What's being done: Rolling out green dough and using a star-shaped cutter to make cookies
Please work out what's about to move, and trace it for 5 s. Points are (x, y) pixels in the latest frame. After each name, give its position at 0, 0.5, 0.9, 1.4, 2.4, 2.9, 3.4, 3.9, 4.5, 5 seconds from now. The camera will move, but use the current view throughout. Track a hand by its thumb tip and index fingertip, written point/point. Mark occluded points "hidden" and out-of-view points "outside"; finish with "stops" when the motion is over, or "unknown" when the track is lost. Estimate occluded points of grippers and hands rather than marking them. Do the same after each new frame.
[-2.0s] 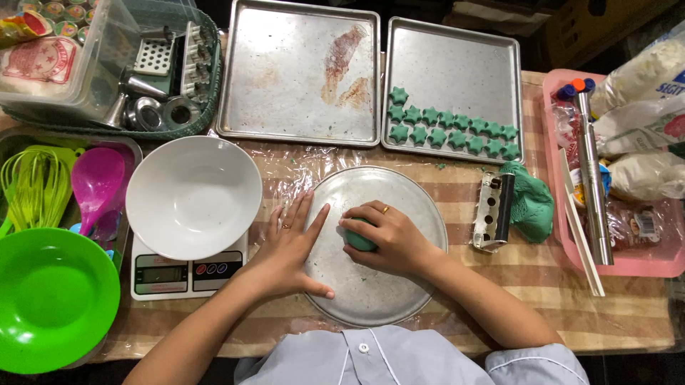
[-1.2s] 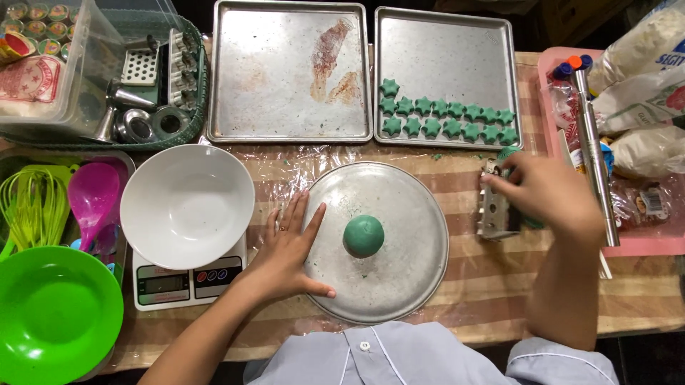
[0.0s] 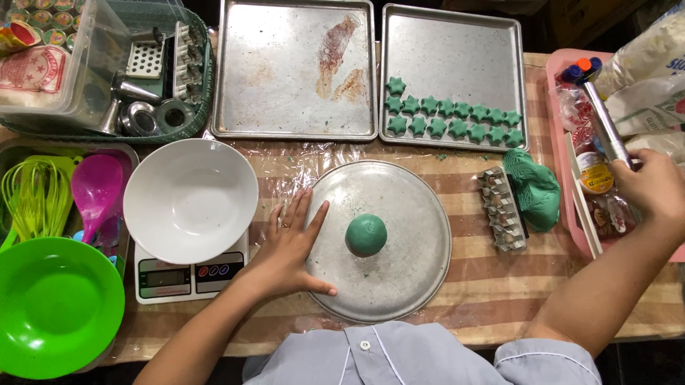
steel rolling pin: (615, 148) (585, 138) (394, 193) (368, 235) (367, 231) (367, 234) (363, 244) (360, 257) (363, 235) (366, 221)
left hand: (334, 297)/(327, 203) (335, 296)/(327, 203) (325, 246)/(332, 244) (332, 245)/(316, 228) (328, 248)/(302, 231) (327, 230)/(303, 239) (339, 279)/(319, 233) (345, 305)/(321, 244) (347, 249)/(310, 207) (323, 197)/(317, 175)
right hand: (616, 163)/(620, 157) (598, 168)/(613, 157) (422, 215)/(421, 200) (418, 252)/(422, 234) (416, 237)/(436, 223) (419, 228)/(434, 227) (415, 247)/(426, 237) (404, 272)/(415, 238) (400, 242)/(407, 210) (402, 216)/(402, 185)

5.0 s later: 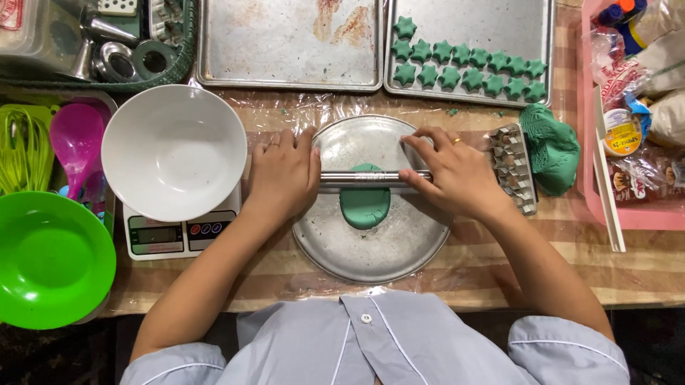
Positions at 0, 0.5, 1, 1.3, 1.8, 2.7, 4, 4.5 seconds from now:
steel rolling pin: (362, 179) (363, 161) (364, 177) (366, 185) (370, 189) (374, 209) (385, 221) (378, 197)
left hand: (317, 153)/(312, 129) (316, 122)/(311, 121) (332, 166)/(316, 136) (344, 199)/(315, 145) (341, 195)/(314, 146) (346, 208)/(324, 161) (343, 244)/(322, 186) (334, 180)/(324, 149)
right hand: (403, 174)/(405, 141) (399, 148)/(407, 118) (397, 186)/(413, 137) (393, 205)/(413, 150) (404, 200)/(411, 169) (388, 216)/(396, 160) (389, 243)/(403, 185) (391, 197)/(397, 144)

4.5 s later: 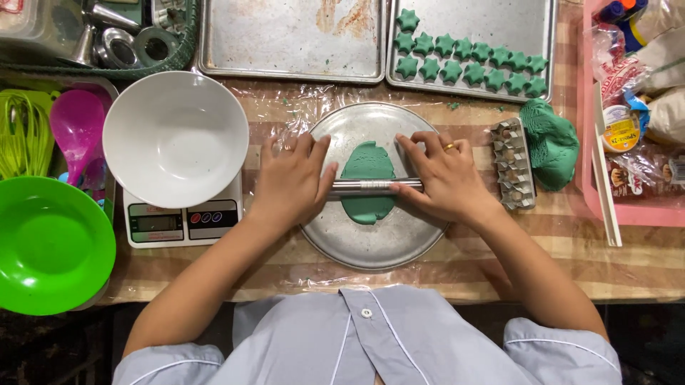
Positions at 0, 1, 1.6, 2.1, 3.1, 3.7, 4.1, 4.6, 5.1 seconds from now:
steel rolling pin: (379, 187) (383, 200) (383, 199) (383, 199) (379, 180) (377, 162) (380, 185) (381, 220) (379, 218)
left hand: (335, 169)/(326, 139) (344, 214)/(325, 163) (348, 216)/(323, 161) (348, 217)/(323, 161) (339, 154)/(326, 133) (326, 115)/(317, 115) (335, 172)/(328, 141) (329, 257)/(324, 209) (330, 257)/(325, 208)
right hand: (392, 187)/(398, 135) (388, 215)/(405, 162) (388, 209)/(403, 162) (388, 211)/(404, 161) (387, 175)/(397, 128) (395, 129)/(400, 113) (382, 190)/(401, 134) (384, 261)/(398, 203) (385, 256)/(398, 201)

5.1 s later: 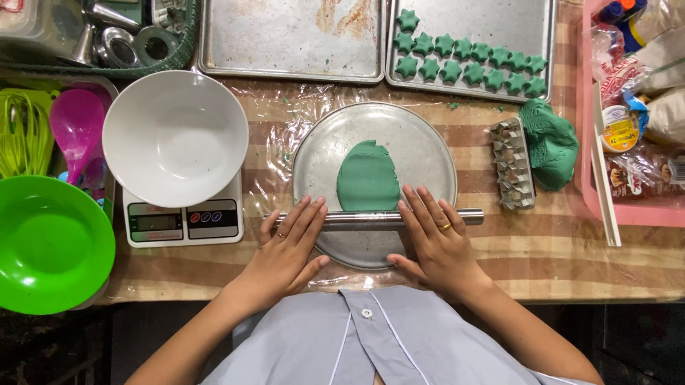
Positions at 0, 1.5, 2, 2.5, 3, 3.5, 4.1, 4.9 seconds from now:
steel rolling pin: (379, 219) (368, 180) (369, 168) (371, 152) (371, 149) (371, 148) (371, 150) (375, 196)
left hand: (330, 259)/(325, 209) (329, 150)/(323, 123) (319, 125)/(316, 99) (310, 99)/(313, 87) (312, 94)/(314, 87) (313, 94)/(315, 87) (321, 97)/(322, 90) (344, 212)/(326, 159)
right hand: (384, 257)/(398, 203) (383, 177)/(394, 127) (385, 153)/(394, 124) (394, 108)/(405, 103) (402, 92)/(411, 96) (403, 92)/(412, 97) (404, 100)/(412, 91) (386, 216)/(402, 163)

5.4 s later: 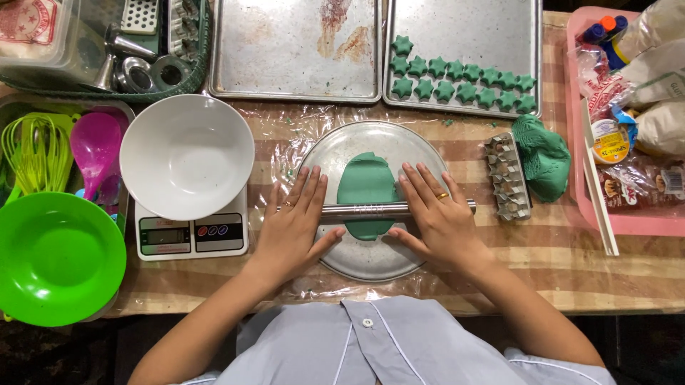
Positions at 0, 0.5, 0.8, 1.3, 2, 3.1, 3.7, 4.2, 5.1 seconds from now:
steel rolling pin: (372, 212) (370, 196) (368, 185) (368, 170) (367, 178) (372, 218) (372, 218) (372, 224) (372, 228)
left hand: (345, 233)/(326, 179) (347, 198)/(325, 155) (342, 163)/(329, 130) (320, 122)/(312, 124) (331, 150)/(321, 135) (332, 242)/(337, 208) (338, 198)/(327, 166) (342, 212)/(330, 174) (344, 227)/(335, 186)
right hand: (387, 232)/(399, 179) (384, 201)/(393, 154) (386, 180)/(392, 140) (389, 138)/(395, 129) (389, 159)/(394, 136) (391, 251)/(395, 196) (405, 228)/(402, 174) (404, 232)/(405, 180) (405, 235)/(405, 192)

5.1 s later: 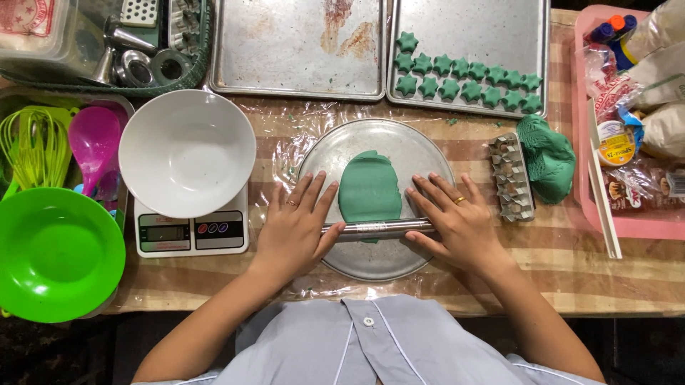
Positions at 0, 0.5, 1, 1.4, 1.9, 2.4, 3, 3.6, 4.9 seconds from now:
steel rolling pin: (374, 229) (374, 227) (373, 221) (373, 218) (373, 204) (371, 202) (362, 199) (364, 173) (365, 164)
left hand: (345, 227)/(336, 185) (345, 220)/(336, 183) (338, 208)/(334, 173) (335, 193)/(334, 164) (330, 159)/(333, 138) (330, 200)/(335, 183) (350, 195)/(327, 148) (328, 132)/(322, 122) (327, 118)/(323, 109)
right hand: (406, 236)/(408, 193) (406, 231)/(408, 190) (407, 220)/(410, 182) (411, 209)/(413, 181) (412, 178)/(417, 169) (412, 192)/(417, 172) (385, 203)/(393, 155) (390, 144)/(395, 128) (401, 104)/(405, 101)

